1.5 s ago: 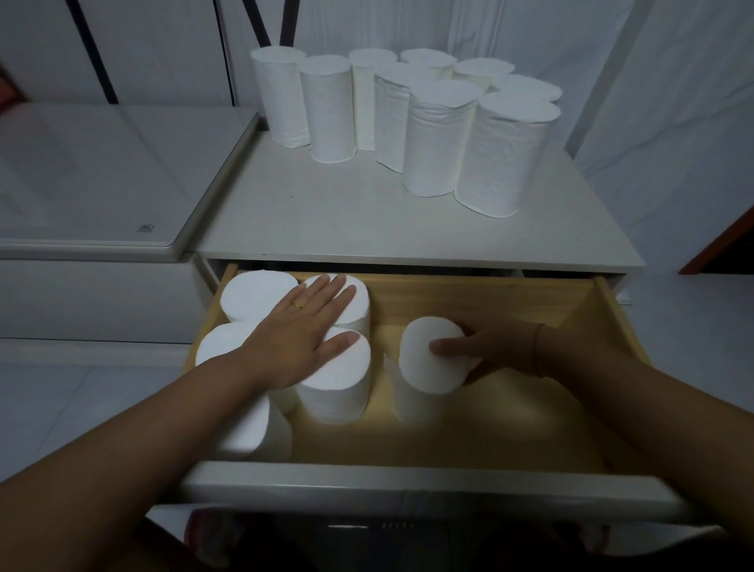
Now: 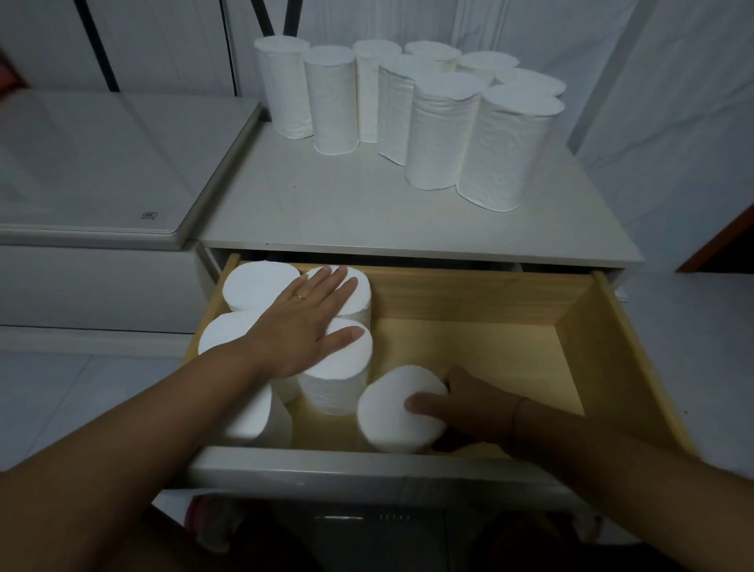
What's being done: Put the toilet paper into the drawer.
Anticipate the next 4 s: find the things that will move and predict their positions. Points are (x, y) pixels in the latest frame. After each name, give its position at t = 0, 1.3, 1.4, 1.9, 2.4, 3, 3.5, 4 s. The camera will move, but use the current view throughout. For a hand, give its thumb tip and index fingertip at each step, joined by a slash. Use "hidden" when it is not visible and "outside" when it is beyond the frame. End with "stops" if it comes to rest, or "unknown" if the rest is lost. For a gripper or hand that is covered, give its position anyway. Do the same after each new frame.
white toilet paper roll: (401, 412) (333, 415) (325, 414) (318, 416) stops
white toilet paper roll: (508, 150) (508, 150) (508, 150) (508, 150) (506, 147) (480, 174) (443, 288) (433, 323)
left hand: (356, 326)/(356, 272) (355, 325)/(355, 272) (355, 324)/(354, 272) (355, 323)/(354, 272) (376, 316)/(374, 266) stops
right hand: (402, 395)/(423, 379) (332, 409)/(339, 390) (319, 409)/(321, 389) (359, 320)/(385, 337) (490, 146)/(547, 122) (460, 182)/(501, 146) (440, 325)/(443, 255) (427, 354)/(434, 288)

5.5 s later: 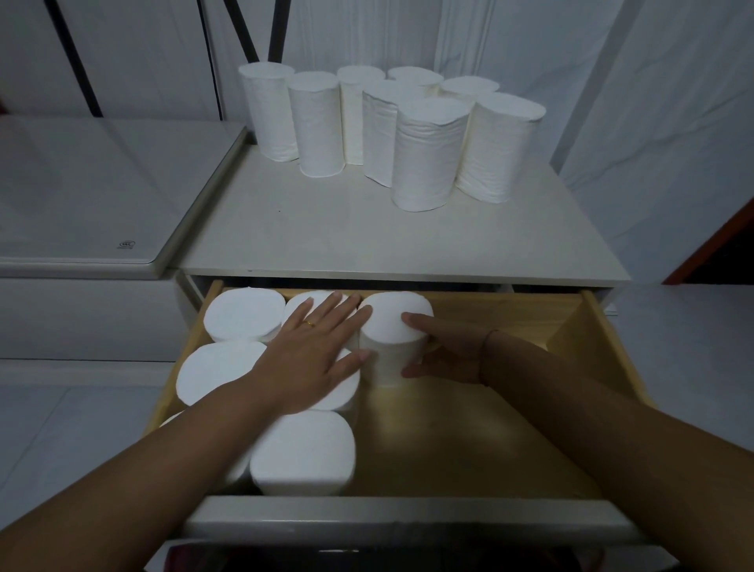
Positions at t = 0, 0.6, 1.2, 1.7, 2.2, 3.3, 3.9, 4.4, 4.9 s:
white toilet paper roll: (428, 154) (428, 154) (421, 153) (430, 188) (489, 263) (477, 363) (464, 376) (427, 392) (401, 393)
left hand: (367, 349)/(370, 300) (368, 336)/(370, 290) (366, 336)/(366, 288) (368, 339)/(366, 292) (368, 347)/(370, 296) (372, 349)/(371, 297) (368, 347)/(371, 298) (373, 346)/(371, 298) (390, 376)/(395, 316)
right hand: (399, 319)/(402, 328) (428, 203)/(454, 194) (402, 133)/(458, 90) (418, 178)/(465, 126) (470, 278)/(523, 198) (477, 395)/(481, 303) (467, 346)/(473, 344) (441, 372)/(440, 367) (405, 371)/(409, 364)

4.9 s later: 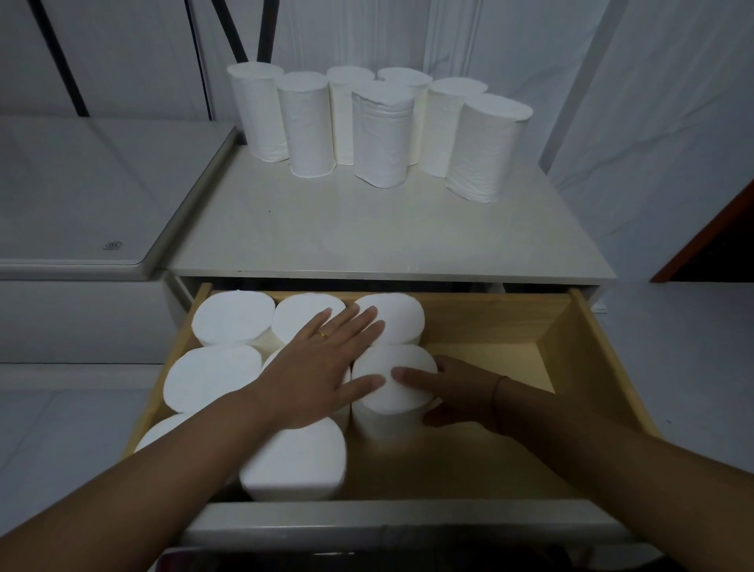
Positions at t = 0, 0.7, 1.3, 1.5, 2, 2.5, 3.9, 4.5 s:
white toilet paper roll: (487, 149) (487, 149) (487, 149) (487, 149) (487, 147) (482, 153) (471, 359) (474, 362)
left hand: (380, 375)/(386, 316) (376, 364)/(379, 311) (378, 362)/(379, 307) (379, 346)/(377, 290) (388, 330)/(380, 274) (387, 331)/(383, 285) (386, 347)/(387, 300) (384, 348)/(386, 300)
right hand: (395, 370)/(400, 363) (385, 361)/(402, 299) (415, 298)/(434, 269) (461, 217)/(491, 191) (472, 147)/(531, 123) (463, 150)/(508, 135) (460, 387)/(471, 320) (480, 326)/(471, 308)

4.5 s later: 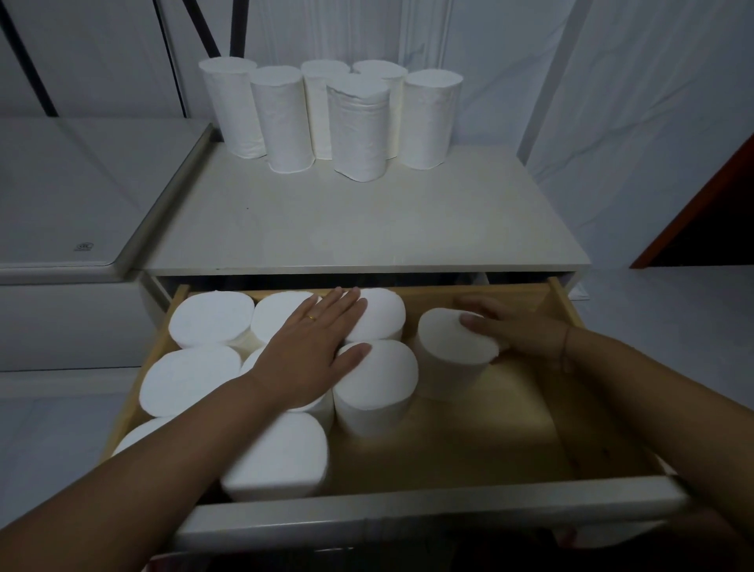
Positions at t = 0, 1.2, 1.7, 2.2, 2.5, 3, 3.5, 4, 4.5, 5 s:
white toilet paper roll: (455, 351) (460, 448) (435, 450) (380, 451) stops
white toilet paper roll: (359, 127) (359, 127) (359, 127) (359, 127) (359, 127) (359, 127) (359, 127) (358, 127) (353, 132) (356, 174)
left hand: (365, 341)/(367, 294) (366, 344)/(366, 298) (380, 364)/(385, 309) (380, 366)/(384, 309) (380, 366)/(383, 310) (375, 349)/(373, 292) (339, 299)/(325, 249) (344, 302)/(330, 249) stops
right hand: (459, 316)/(451, 299) (442, 430)/(428, 417) (437, 436)/(431, 438) (377, 438)/(379, 438) (393, 444)/(395, 447) (400, 364)/(425, 378) (370, 185)/(407, 154) (344, 133)/(386, 114) (338, 131)/(375, 117) (347, 185)/(376, 152)

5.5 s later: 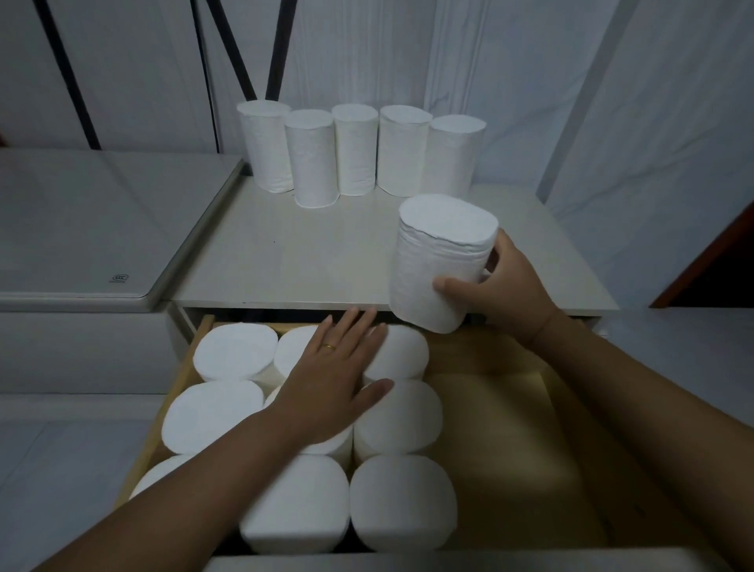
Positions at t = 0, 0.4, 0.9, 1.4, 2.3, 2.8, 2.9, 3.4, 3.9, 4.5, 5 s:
white toilet paper roll: (439, 263) (506, 312) (467, 373) (463, 374) (462, 371) stops
white toilet paper roll: (312, 159) (312, 159) (312, 159) (312, 159) (312, 159) (312, 159) (312, 159) (312, 159) (310, 156) (349, 195) (361, 215)
left hand: (392, 375)/(387, 317) (391, 383)/(391, 327) (390, 381)/(390, 328) (390, 383)/(391, 329) (392, 382)/(390, 329) (376, 345)/(363, 291) (368, 333)/(352, 280) (341, 311)/(326, 265) (341, 317)/(327, 287) (337, 309)/(323, 271) (342, 315)/(326, 271)
right hand: (434, 278)/(461, 226) (505, 338)/(526, 272) (469, 402)/(471, 338) (465, 405)/(465, 339) (466, 366)/(470, 353) (451, 283)/(459, 264) (412, 258)/(430, 233) (296, 159)/(330, 110) (286, 147)/(325, 115) (325, 190)/(369, 150) (347, 219)/(386, 151)

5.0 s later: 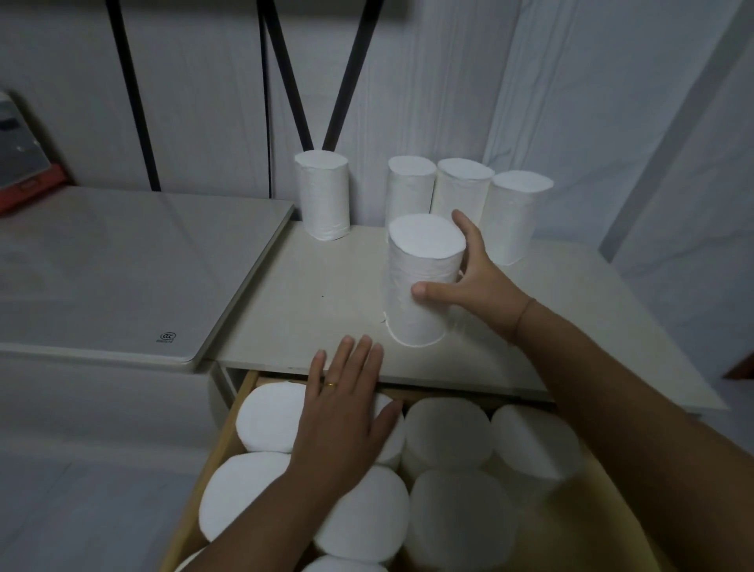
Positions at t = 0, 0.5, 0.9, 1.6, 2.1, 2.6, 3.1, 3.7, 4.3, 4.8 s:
white toilet paper roll: (422, 280) (427, 292) (485, 360) (678, 527) (640, 528) (612, 539) (612, 547) (556, 558) (550, 549) (547, 548)
left hand: (399, 394)/(380, 338) (399, 394)/(380, 338) (435, 430)/(416, 363) (452, 481)/(442, 409) (475, 512)/(467, 432) (483, 525)/(479, 443) (478, 518)/(476, 440) stops
right hand: (411, 288)/(452, 213) (410, 295)/(446, 224) (467, 373)/(504, 270) (663, 550)/(710, 428) (620, 551)/(642, 446) outside/(628, 457) (615, 515)/(614, 485) (582, 527)/(587, 532) (575, 542)/(578, 507) outside/(564, 494)

